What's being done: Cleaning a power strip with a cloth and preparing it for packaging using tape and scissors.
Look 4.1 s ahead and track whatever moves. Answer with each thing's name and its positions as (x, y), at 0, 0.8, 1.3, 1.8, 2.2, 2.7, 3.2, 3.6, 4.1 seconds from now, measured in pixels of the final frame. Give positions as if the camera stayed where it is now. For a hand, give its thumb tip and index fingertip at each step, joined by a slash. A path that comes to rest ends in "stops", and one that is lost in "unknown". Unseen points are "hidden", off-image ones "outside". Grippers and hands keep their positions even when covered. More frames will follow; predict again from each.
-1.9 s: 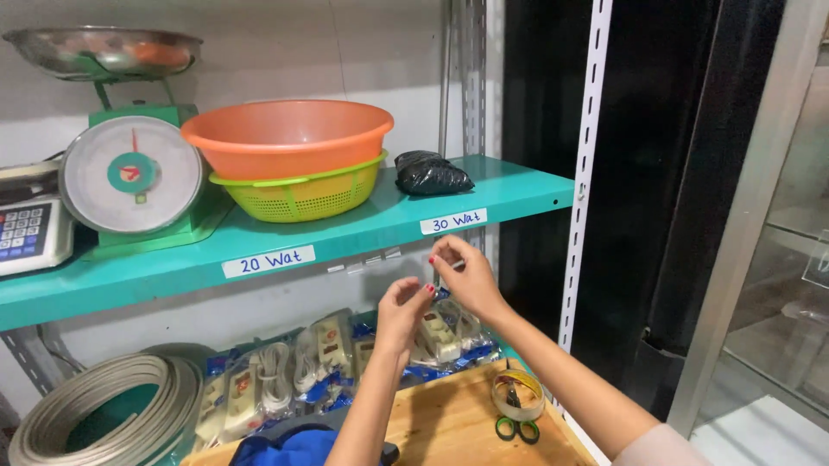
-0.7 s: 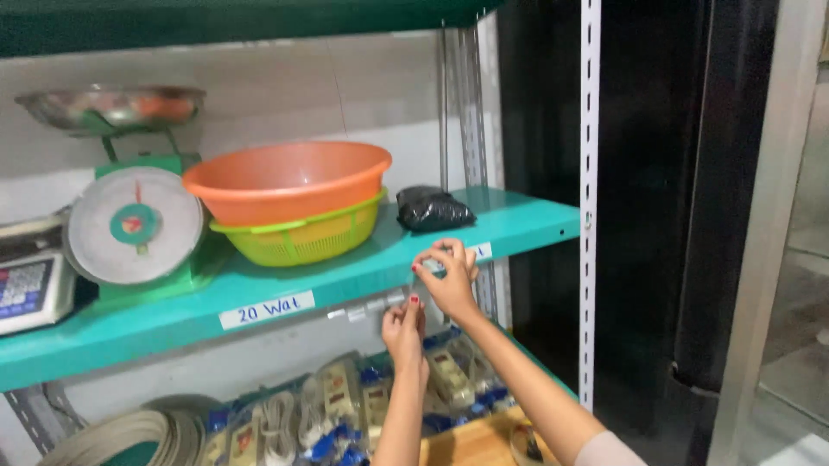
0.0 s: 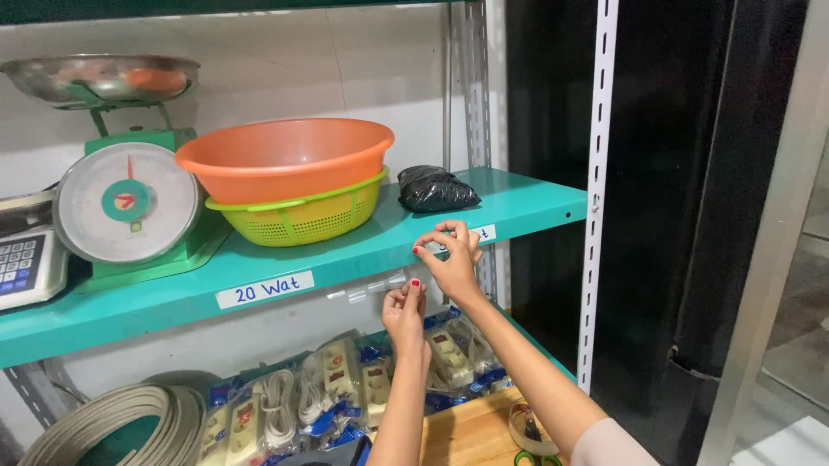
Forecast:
blue and gray cloth: (330, 457) (330, 457) (330, 457) (330, 457) (330, 457) (330, 457) outside outside outside
left hand: (417, 279)/(405, 297) (418, 282)/(408, 303) (415, 283)/(406, 305) (418, 288)/(410, 302) (389, 296)/(403, 286) (384, 348)/(398, 343) outside outside outside
right hand: (415, 249)/(418, 248) (415, 250)/(418, 249) (413, 246)/(417, 240) (423, 231)/(422, 239) (425, 229)/(421, 238) (440, 256)/(436, 229) outside/(380, 447) outside outside

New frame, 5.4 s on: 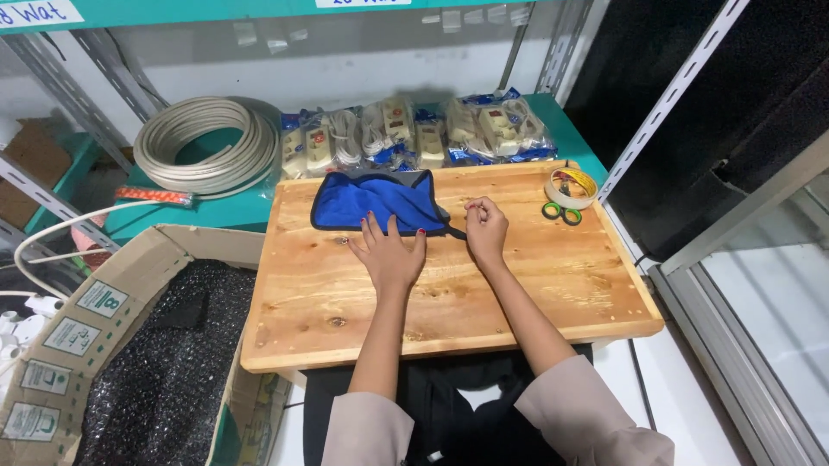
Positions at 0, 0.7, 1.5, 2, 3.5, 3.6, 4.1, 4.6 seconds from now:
left hand: (424, 234)/(395, 220) (419, 232)/(393, 220) (411, 234)/(393, 220) (413, 226)/(402, 205) (305, 155)/(290, 164) (308, 151)/(293, 161) (315, 127)/(302, 142) (305, 115)/(308, 135)
right hand: (473, 210)/(465, 208) (473, 211)/(467, 210) (460, 225)/(451, 227) (489, 196)/(476, 190) (358, 155)/(365, 153) (355, 149)/(364, 149) (346, 140)/(352, 146) (350, 137)/(351, 143)

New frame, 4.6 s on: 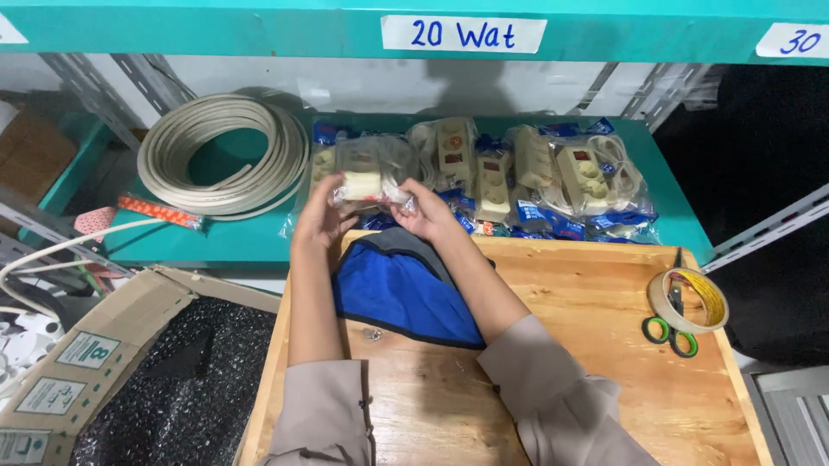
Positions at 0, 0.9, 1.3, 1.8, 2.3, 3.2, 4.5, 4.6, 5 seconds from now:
blue and gray cloth: (402, 290) (402, 290) (402, 290) (402, 290) (402, 290) (559, 221) (430, 440) (443, 422) (593, 321)
power strip in clear plastic bag: (372, 176) (517, 421) (514, 438) (516, 448) (516, 448) (514, 432) (505, 376) (508, 377) (499, 395)
left hand: (344, 168)/(344, 179) (485, 406)/(477, 420) (455, 426)/(460, 384) outside (413, 441)/(431, 441) outside/(456, 419) (423, 446)/(418, 413) (419, 448)/(416, 416) (409, 442)/(402, 376)
right hand: (396, 186)/(396, 190) outside/(557, 425) outside/(544, 457) outside (521, 388)/(515, 347) (615, 203)/(656, 170) (430, 416)/(428, 392) (437, 381)/(426, 344) (636, 297)/(610, 252)

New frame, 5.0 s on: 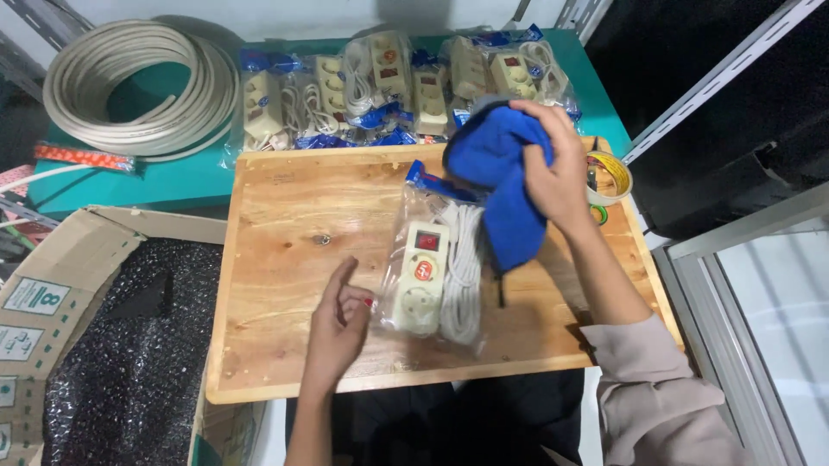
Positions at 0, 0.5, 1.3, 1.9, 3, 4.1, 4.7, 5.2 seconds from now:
blue and gray cloth: (503, 175) (439, 314) (442, 305) (451, 308) (517, 199) (511, 269) (535, 269) (581, 283)
power strip in clear plastic bag: (438, 263) (442, 258) (447, 247) (450, 248) (451, 258) (443, 251) (450, 255) (451, 254)
left hand: (363, 309)/(352, 259) (406, 328)/(360, 302) (419, 326)/(380, 279) (418, 308)/(371, 274) (417, 302)/(381, 261) (460, 254)/(428, 218) stops
right hand: (536, 148)/(511, 107) (397, 325)/(365, 301) (401, 282)/(371, 259) (415, 273)/(383, 281) (523, 156)/(497, 144) (487, 219)/(468, 201) (538, 235)/(531, 228) (577, 255)/(581, 223)

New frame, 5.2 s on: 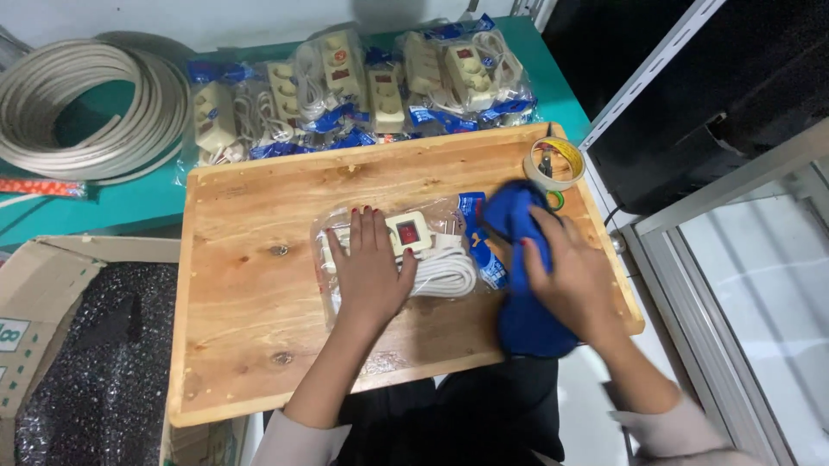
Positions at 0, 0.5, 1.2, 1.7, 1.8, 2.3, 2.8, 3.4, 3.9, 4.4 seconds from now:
blue and gray cloth: (528, 272) (506, 314) (408, 314) (392, 332) (418, 321) (456, 293) (469, 289) (420, 254) (407, 262) (420, 316)
power strip in clear plastic bag: (408, 252) (403, 261) (398, 261) (409, 247) (409, 245) (398, 258) (395, 250) (391, 257) (397, 239) (404, 240)
left hand: (409, 254)/(379, 217) (433, 242)/(425, 207) (323, 253)/(310, 207) (342, 261)/(336, 220) (339, 260)/(336, 223) (338, 262)/(336, 226) (342, 262)/(338, 230) (300, 226)/(302, 218) (310, 257)/(320, 232) (311, 235)/(320, 235)
right hand: (526, 243)/(529, 211) (503, 271)/(486, 257) (399, 303)/(402, 257) (408, 308)/(399, 284) (441, 300)/(429, 268) (440, 273)/(425, 238) (415, 264)/(409, 232) (397, 244)/(388, 198) (333, 278)/(318, 270) (346, 338)/(331, 328)

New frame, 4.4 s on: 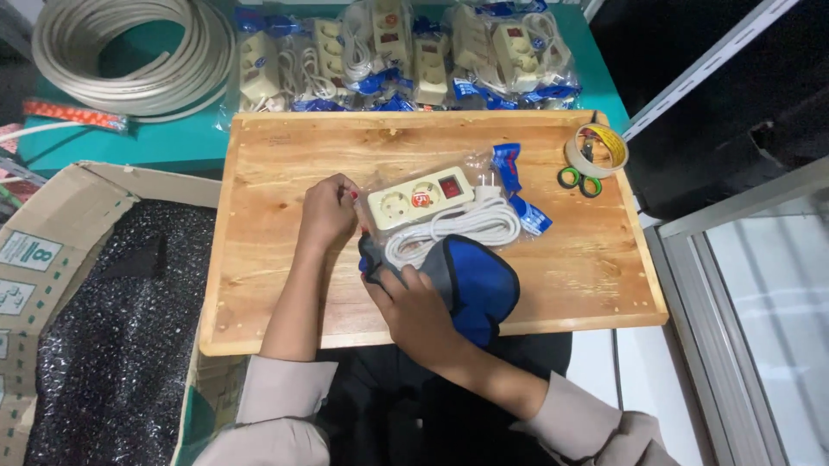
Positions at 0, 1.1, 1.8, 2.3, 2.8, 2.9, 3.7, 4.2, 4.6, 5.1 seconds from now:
blue and gray cloth: (456, 282) (513, 293) (524, 198) (552, 182) (595, 264) (598, 277) (452, 249) (464, 252) (499, 247) (515, 248)
power strip in clear plastic bag: (440, 211) (443, 211) (431, 220) (437, 215) (447, 233) (448, 231) (458, 225) (450, 228) (443, 238) (443, 240)
left hand: (350, 194)/(359, 196) (345, 188)/(353, 182) (392, 212)/(380, 194) (409, 261)/(400, 231) (417, 306)/(416, 282) (439, 347)/(428, 283) (378, 289)/(323, 256) (398, 254)/(371, 216) (411, 263)/(391, 215) (403, 268)/(396, 216)
right hand: (382, 295)/(368, 284) (483, 270)/(470, 271) (473, 178)/(455, 163) (498, 204)/(487, 199) (561, 251)/(564, 218) (599, 233)/(595, 222) (382, 279)/(375, 234) (399, 244)/(383, 209) (453, 213)/(434, 193) (487, 203)/(476, 180)

